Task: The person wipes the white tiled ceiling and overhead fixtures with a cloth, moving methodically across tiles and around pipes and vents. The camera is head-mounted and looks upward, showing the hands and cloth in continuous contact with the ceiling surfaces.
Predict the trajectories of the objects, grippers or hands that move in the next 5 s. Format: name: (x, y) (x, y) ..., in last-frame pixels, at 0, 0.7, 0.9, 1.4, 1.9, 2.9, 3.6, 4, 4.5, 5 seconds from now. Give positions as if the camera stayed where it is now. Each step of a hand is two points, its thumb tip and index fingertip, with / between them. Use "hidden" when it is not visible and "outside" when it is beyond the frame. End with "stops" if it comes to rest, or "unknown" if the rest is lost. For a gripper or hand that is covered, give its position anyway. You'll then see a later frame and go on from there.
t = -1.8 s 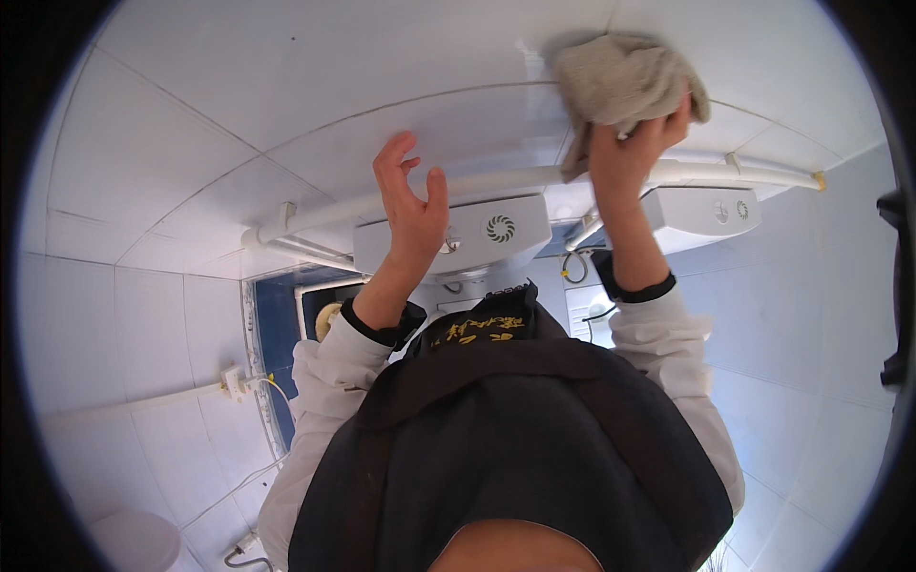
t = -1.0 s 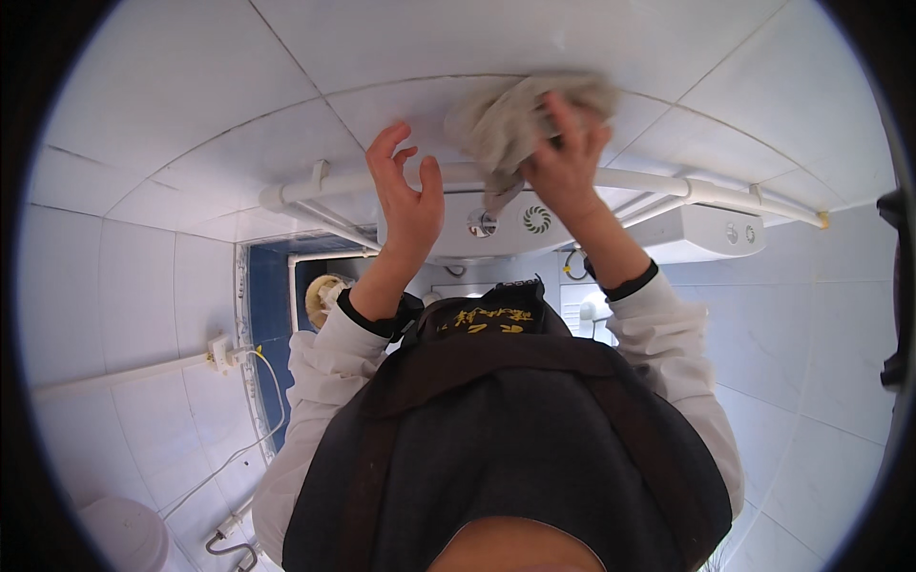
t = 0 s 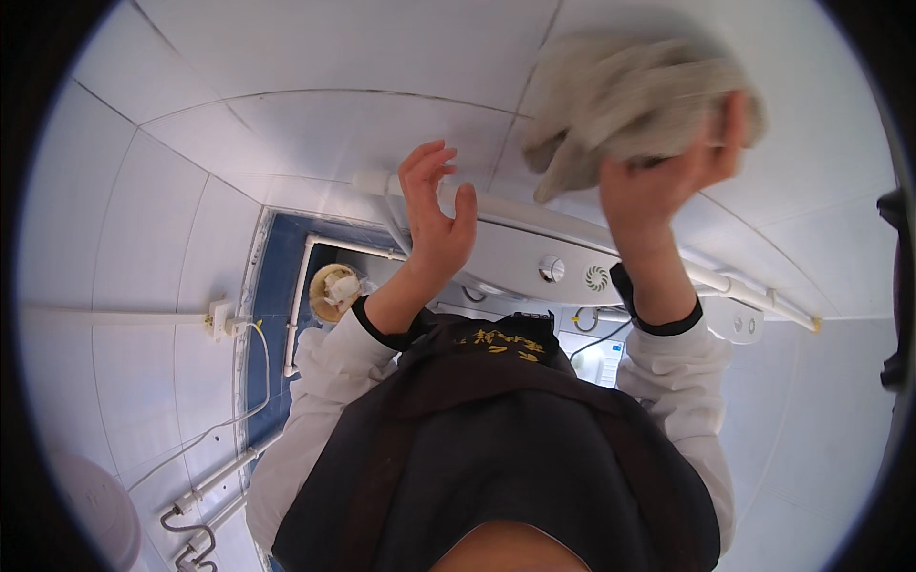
gray-beige cleaning cloth: (638, 106) (474, 58) (407, 100) outside (570, 82) hidden hidden (808, 206) (884, 188) hidden
left hand: (459, 186)/(448, 151) (359, 177)/(343, 150) (325, 184)/(320, 156) (356, 155)/(335, 115) (439, 157)/(413, 106) (654, 187)/(674, 134) (750, 184)/(778, 142) (792, 204)/(831, 177) unknown
right hand: (614, 128)/(632, 91) (465, 97)/(429, 49) (411, 126)/(366, 105) (523, 4)/outside (569, 106)/(530, 64) unknown

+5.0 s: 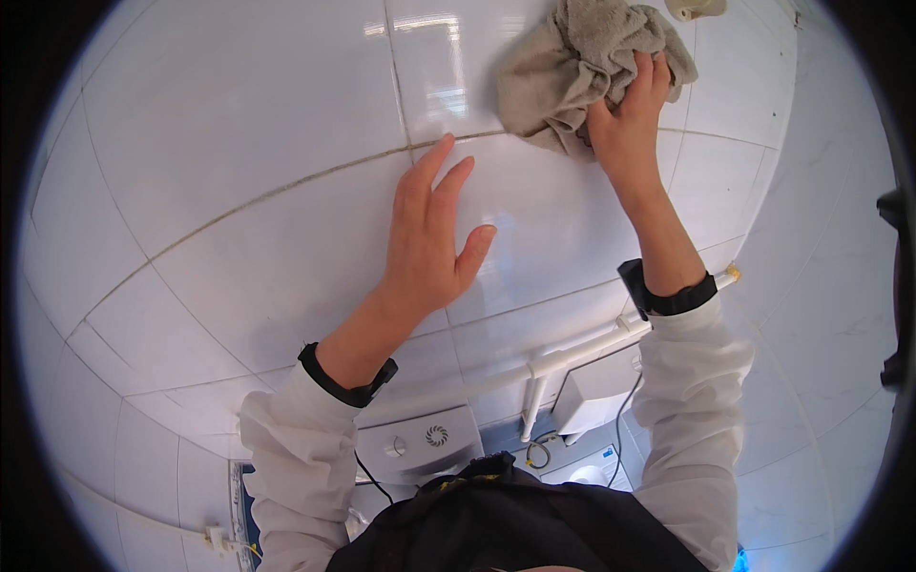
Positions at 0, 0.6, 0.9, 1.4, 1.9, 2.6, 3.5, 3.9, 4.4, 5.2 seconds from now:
gray-beige cleaning cloth: (590, 71) (531, 41) (376, 181) (287, 112) (217, 66) (126, 187) (113, 140) (177, 179) (289, 85) (440, 39)
left hand: (486, 225)/(465, 161) (376, 195)/(341, 142) (314, 212)/(267, 157) (211, 229)/(180, 183) (169, 249)/(142, 217) (124, 289)/(98, 265) (121, 263)/(101, 231) (138, 231)/(114, 196) (222, 177)/(186, 135) (419, 142)/(367, 76)
right hand: (581, 98)/(618, 51) (535, 52)/outside (394, 202)/(325, 180) (311, 131)/(257, 87) (230, 56)/(194, 4) (146, 186)/(93, 186) (123, 124)/(84, 118) (199, 172)/(151, 162) (311, 83)/(281, 37) (464, 26)/outside

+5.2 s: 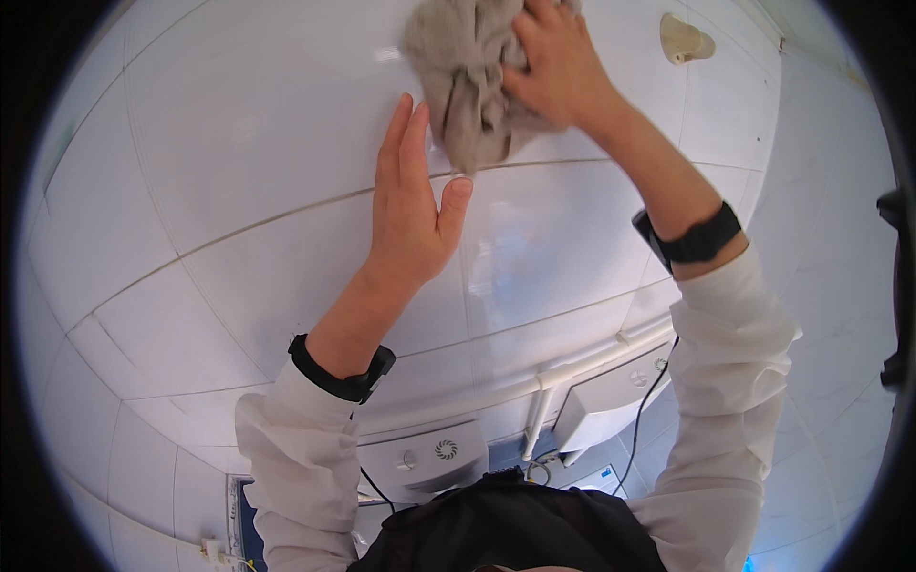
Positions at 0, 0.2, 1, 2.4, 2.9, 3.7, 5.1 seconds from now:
gray-beige cleaning cloth: (481, 71) (542, 27) (596, 205) (390, 217) (345, 237) (212, 261) (361, 243)
left hand: (467, 175)/(419, 105) (491, 185)/(453, 114) (540, 242)/(509, 175) (420, 277)/(388, 224) (352, 259)/(318, 242) (234, 268)/(182, 252) (351, 217)/(272, 189)
right hand: (504, 61)/(505, 7) outside (586, 217)/(600, 167) (392, 285)/(408, 187) (387, 317)/(386, 246) (294, 339)/(270, 281) (451, 352)/(442, 327)

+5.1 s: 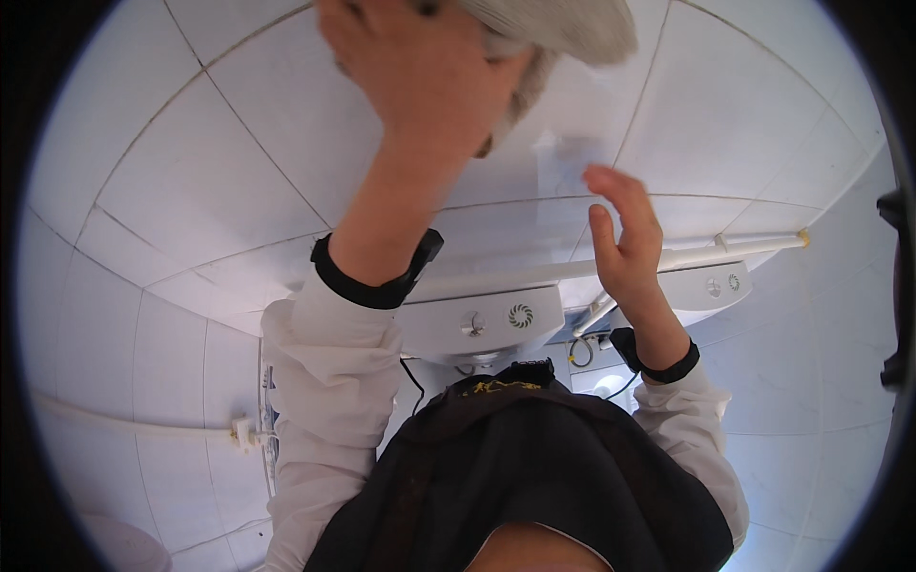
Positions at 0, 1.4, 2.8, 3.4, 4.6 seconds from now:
gray-beige cleaning cloth: (522, 40) (253, 209) (478, 215) (524, 154) (739, 89)
left hand: (494, 14)/outside (287, 209)/(228, 212) (505, 235)/(500, 222) (547, 173)/(527, 158) (744, 109)/(766, 96)
right hand: (594, 205)/(595, 171) (450, 257)/(422, 238) (609, 324)/(603, 309) (639, 323)/(631, 309) (726, 287)/(720, 277)

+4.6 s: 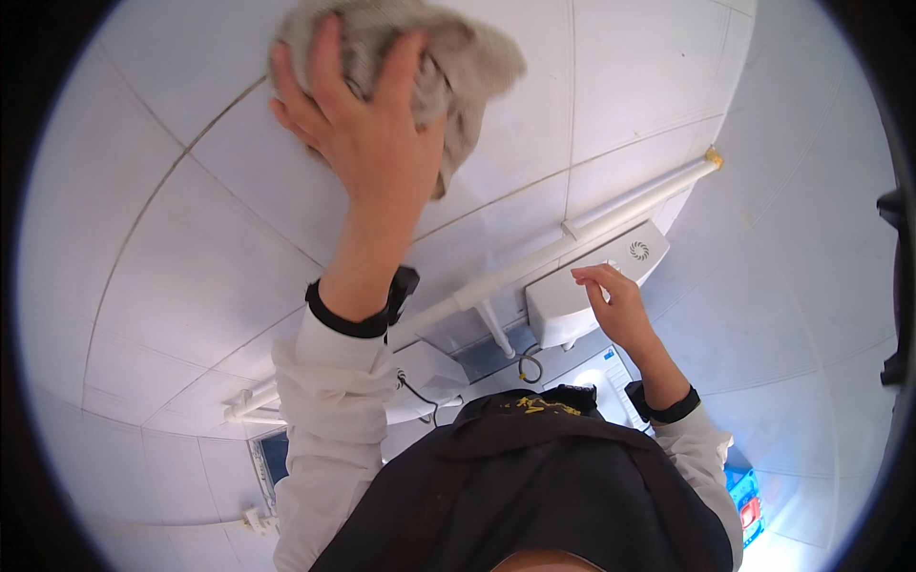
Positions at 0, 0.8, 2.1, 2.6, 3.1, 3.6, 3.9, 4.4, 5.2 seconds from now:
gray-beige cleaning cloth: (401, 80) (461, 171) (607, 216) (534, 264) (593, 236) (702, 185) (699, 179) (699, 203) (541, 304)
left hand: (440, 90)/(440, 55) (461, 186)/(481, 160) (467, 319)/(468, 296) (499, 290)/(489, 265) (524, 293)/(521, 272) (545, 283)/(542, 264) (566, 266)/(560, 249) (571, 263)/(568, 247) (524, 333)/(528, 325)
right hand: (590, 284)/(577, 275) (645, 346)/(636, 336) (618, 245)/(615, 211) (550, 302)/(526, 295) (604, 275)/(593, 247) (710, 203)/(705, 178) (697, 202)/(694, 177) (694, 226)/(697, 207) (553, 328)/(543, 326)

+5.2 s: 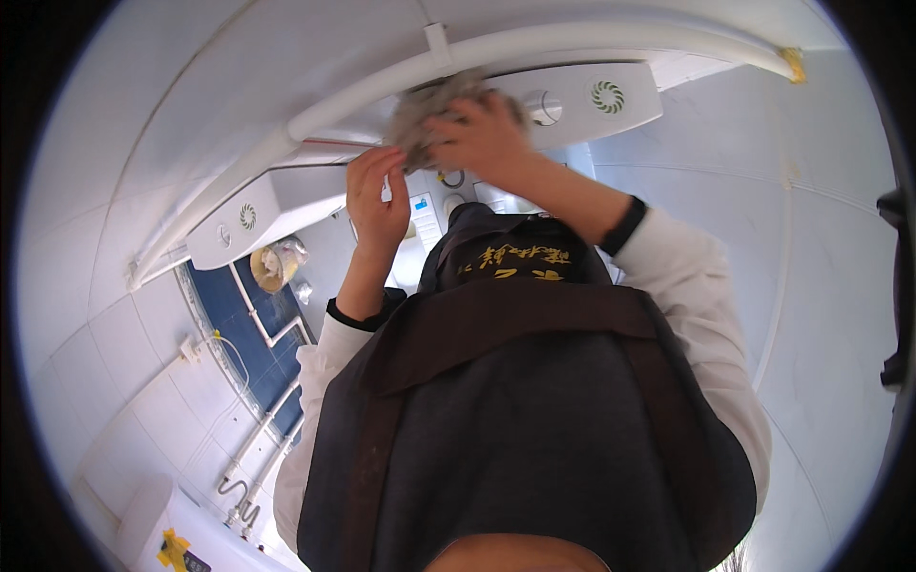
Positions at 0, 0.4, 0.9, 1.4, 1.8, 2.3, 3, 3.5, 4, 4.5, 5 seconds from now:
gray-beige cleaning cloth: (447, 117) (553, 90) (574, 85) (388, 139) (516, 86) (415, 118) (560, 75) (696, 78) (666, 82) (673, 80) (614, 98)
left hand: (395, 167)/(401, 157) (399, 168)/(407, 160) (419, 180)/(420, 174) (411, 186)/(412, 181) (411, 181)/(417, 176) (404, 173)/(409, 169) (489, 111)/(496, 107) (579, 86)/(585, 83) (627, 93)/(630, 91) (641, 94)/(645, 92) (634, 92)/(636, 92)
right hand: (457, 156)/(441, 152) (573, 119)/(540, 101) (611, 109)/(572, 84) (414, 163)/(376, 163) (540, 103)/(511, 78) (416, 136)/(388, 133) (554, 89)/(533, 72) (701, 85)/(721, 66) (663, 95)/(683, 76) (661, 88)/(686, 81) (619, 81)/(615, 78)

